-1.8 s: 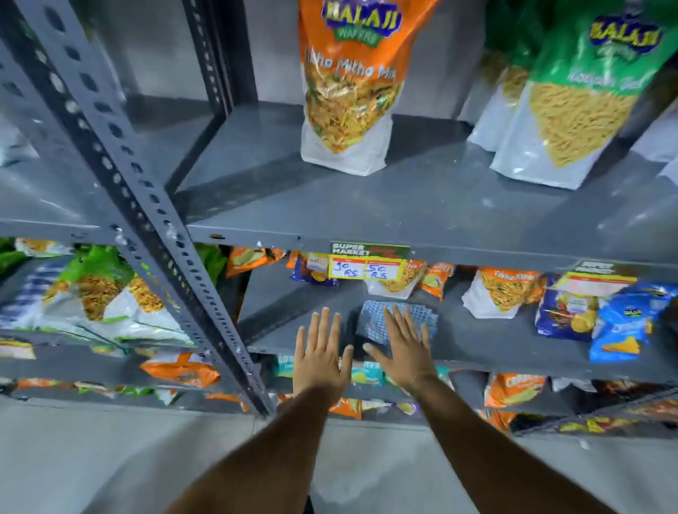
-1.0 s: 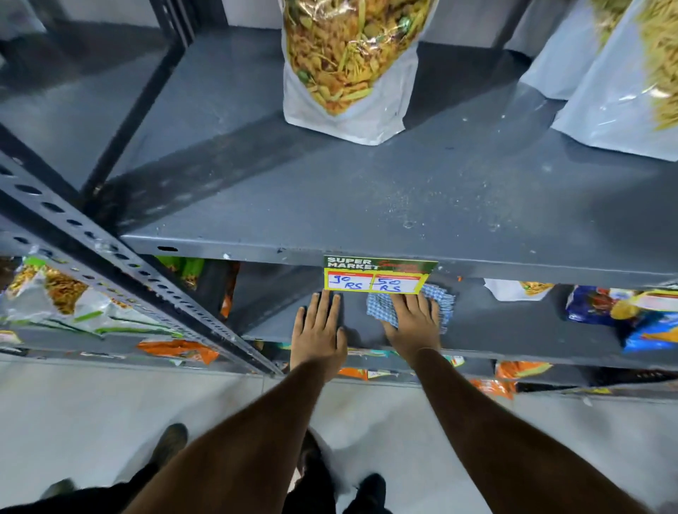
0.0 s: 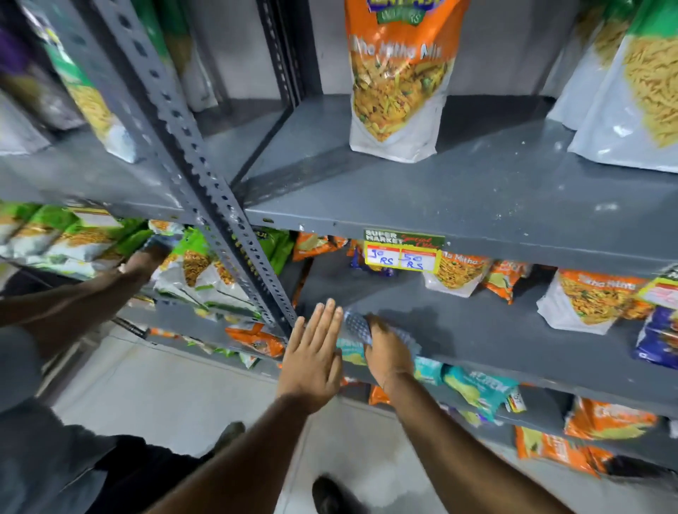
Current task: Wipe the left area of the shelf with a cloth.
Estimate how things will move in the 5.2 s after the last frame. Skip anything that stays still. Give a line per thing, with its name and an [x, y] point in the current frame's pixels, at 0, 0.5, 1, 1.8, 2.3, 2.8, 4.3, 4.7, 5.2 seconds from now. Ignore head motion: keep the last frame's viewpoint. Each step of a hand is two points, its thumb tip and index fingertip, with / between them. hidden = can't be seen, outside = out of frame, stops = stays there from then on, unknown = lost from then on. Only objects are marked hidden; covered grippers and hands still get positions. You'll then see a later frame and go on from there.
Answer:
blue checkered cloth: [379, 333] [290, 240] [275, 43] [321, 95] [304, 117] [295, 123] [299, 158] [304, 191] [341, 193]
left hand: [338, 354]/[335, 309] [250, 191]/[207, 131] [244, 163]/[202, 101] [242, 164]/[213, 102] [244, 164]/[214, 102] [248, 166]/[214, 105] [245, 179]/[198, 122] [256, 182]/[208, 124] [261, 181]/[210, 123]
right hand: [371, 341]/[366, 319] [317, 244]/[291, 183] [283, 64]/[272, 41] [275, 100]/[288, 88] [259, 126]/[269, 111] [261, 135]/[264, 117] [274, 181]/[257, 153] [286, 197]/[267, 176] [327, 215]/[305, 188]

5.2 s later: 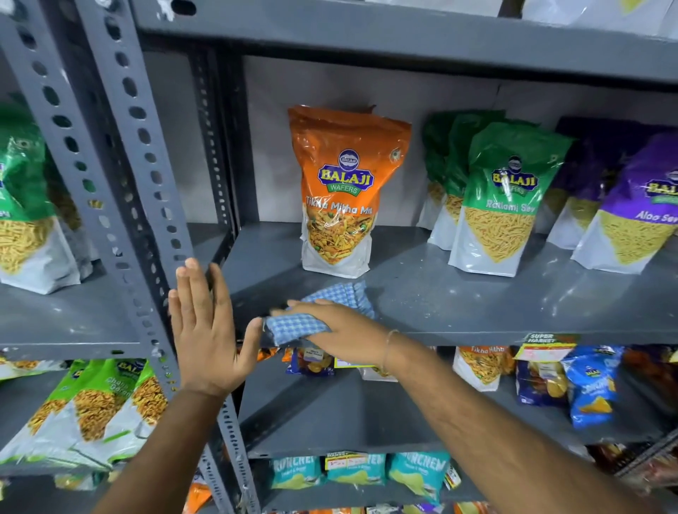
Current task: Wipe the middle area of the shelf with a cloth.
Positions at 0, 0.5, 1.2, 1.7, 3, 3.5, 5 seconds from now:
blue checkered cloth: [320, 313] [414, 220] [411, 224] [407, 244] [437, 286] [417, 272] [370, 302]
left hand: [254, 310]/[209, 265] [317, 292]/[303, 247] [318, 293]/[294, 270] [314, 296]/[293, 275] [314, 293]/[296, 277] [297, 288]/[290, 274] [281, 299]/[274, 282]
right hand: [312, 332]/[286, 311] [418, 223]/[408, 217] [390, 226]/[386, 217] [380, 253]/[376, 254] [405, 285]/[395, 278] [410, 284]/[403, 256] [356, 308]/[327, 281]

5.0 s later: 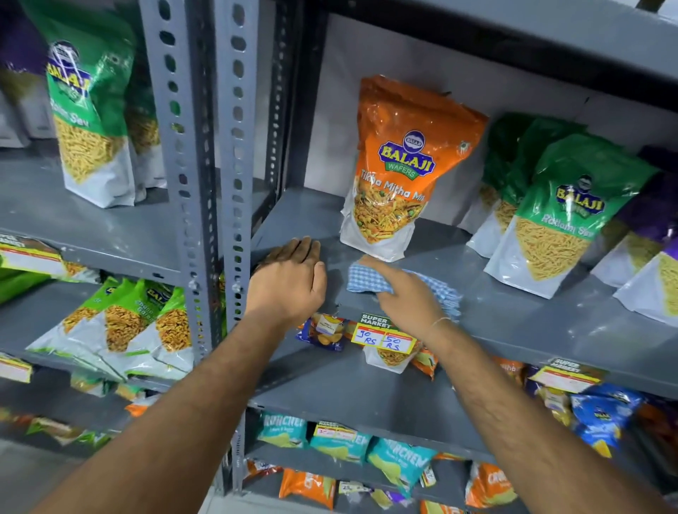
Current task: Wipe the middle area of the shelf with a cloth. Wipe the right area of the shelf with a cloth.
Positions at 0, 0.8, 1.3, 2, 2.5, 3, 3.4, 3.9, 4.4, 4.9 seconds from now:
blue checkered cloth: [403, 288] [409, 306] [388, 287] [556, 320] [667, 297] [620, 282] [594, 274] [610, 306] [623, 346] [617, 316]
left hand: [316, 265]/[311, 248] [317, 264]/[313, 247] [315, 266]/[311, 250] [398, 283]/[395, 254] [503, 310]/[482, 275] [502, 309]/[483, 281] [493, 312]/[475, 285] stops
right hand: [387, 291]/[364, 258] [422, 321]/[390, 291] [374, 304]/[343, 269] [557, 320]/[543, 293] [671, 301]/[657, 277] [572, 255]/[560, 239] [556, 269]/[543, 262] [587, 305]/[574, 280] [599, 345]/[582, 320] [587, 319]/[572, 294]

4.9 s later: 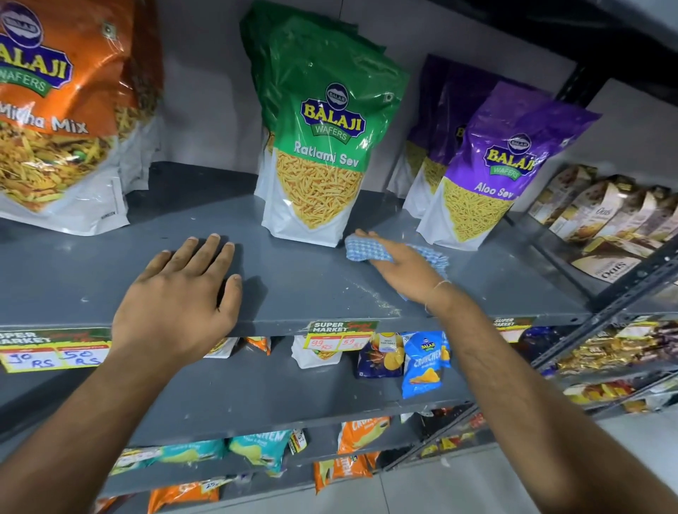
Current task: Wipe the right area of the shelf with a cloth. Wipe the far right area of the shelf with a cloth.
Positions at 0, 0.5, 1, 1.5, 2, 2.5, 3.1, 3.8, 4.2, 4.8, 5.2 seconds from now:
blue checkered cloth: [394, 254] [405, 267] [337, 298] [377, 270] [315, 337] [300, 352] [500, 321] [527, 189] [510, 212] [527, 252] [522, 233]
left hand: [231, 281]/[222, 252] [230, 282]/[221, 252] [220, 285]/[217, 254] [220, 281]/[221, 244] [221, 279]/[223, 244] [215, 281]/[219, 244] [332, 284]/[332, 245] [442, 283]/[422, 248] [432, 280]/[415, 249] [445, 280]/[425, 244] [444, 279]/[423, 244]
right hand: [367, 263]/[353, 237] [382, 260]/[372, 245] [317, 316]/[286, 277] [345, 272]/[337, 241] [312, 344]/[282, 311] [295, 380]/[244, 331] [519, 280]/[501, 282] [526, 201]/[518, 189] [475, 203]/[466, 201] [503, 253]/[492, 247] [501, 236]/[491, 228]

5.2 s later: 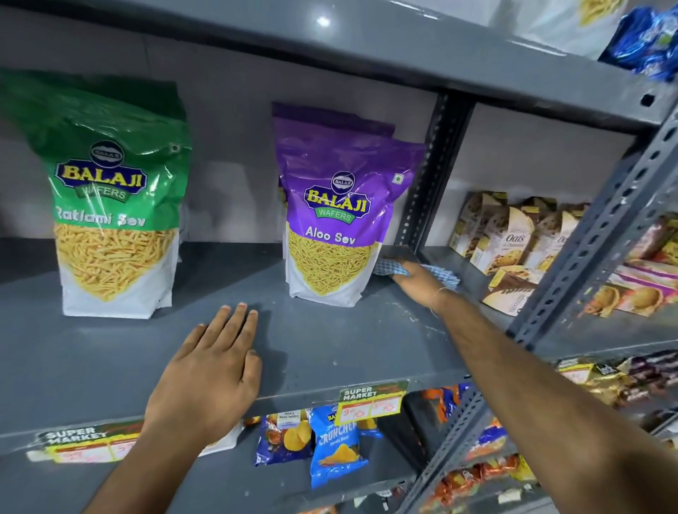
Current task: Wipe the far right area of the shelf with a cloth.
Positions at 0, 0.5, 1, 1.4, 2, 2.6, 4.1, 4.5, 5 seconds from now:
blue checkered cloth: [416, 273] [410, 288] [416, 342] [454, 325] [372, 363] [378, 353] [326, 378] [180, 501] [27, 507]
left hand: [251, 351]/[253, 303] [250, 353]/[254, 304] [252, 353]/[254, 308] [251, 351]/[252, 306] [252, 353]/[252, 310] [248, 352]/[252, 310] [257, 349]/[263, 318] outside/[59, 456] outside
right hand: [393, 278]/[384, 270] [407, 298]/[393, 279] [402, 358]/[369, 329] [435, 325]/[427, 300] [355, 373]/[332, 327] [350, 367]/[329, 324] [336, 399]/[317, 369] [171, 505]/[146, 482] outside

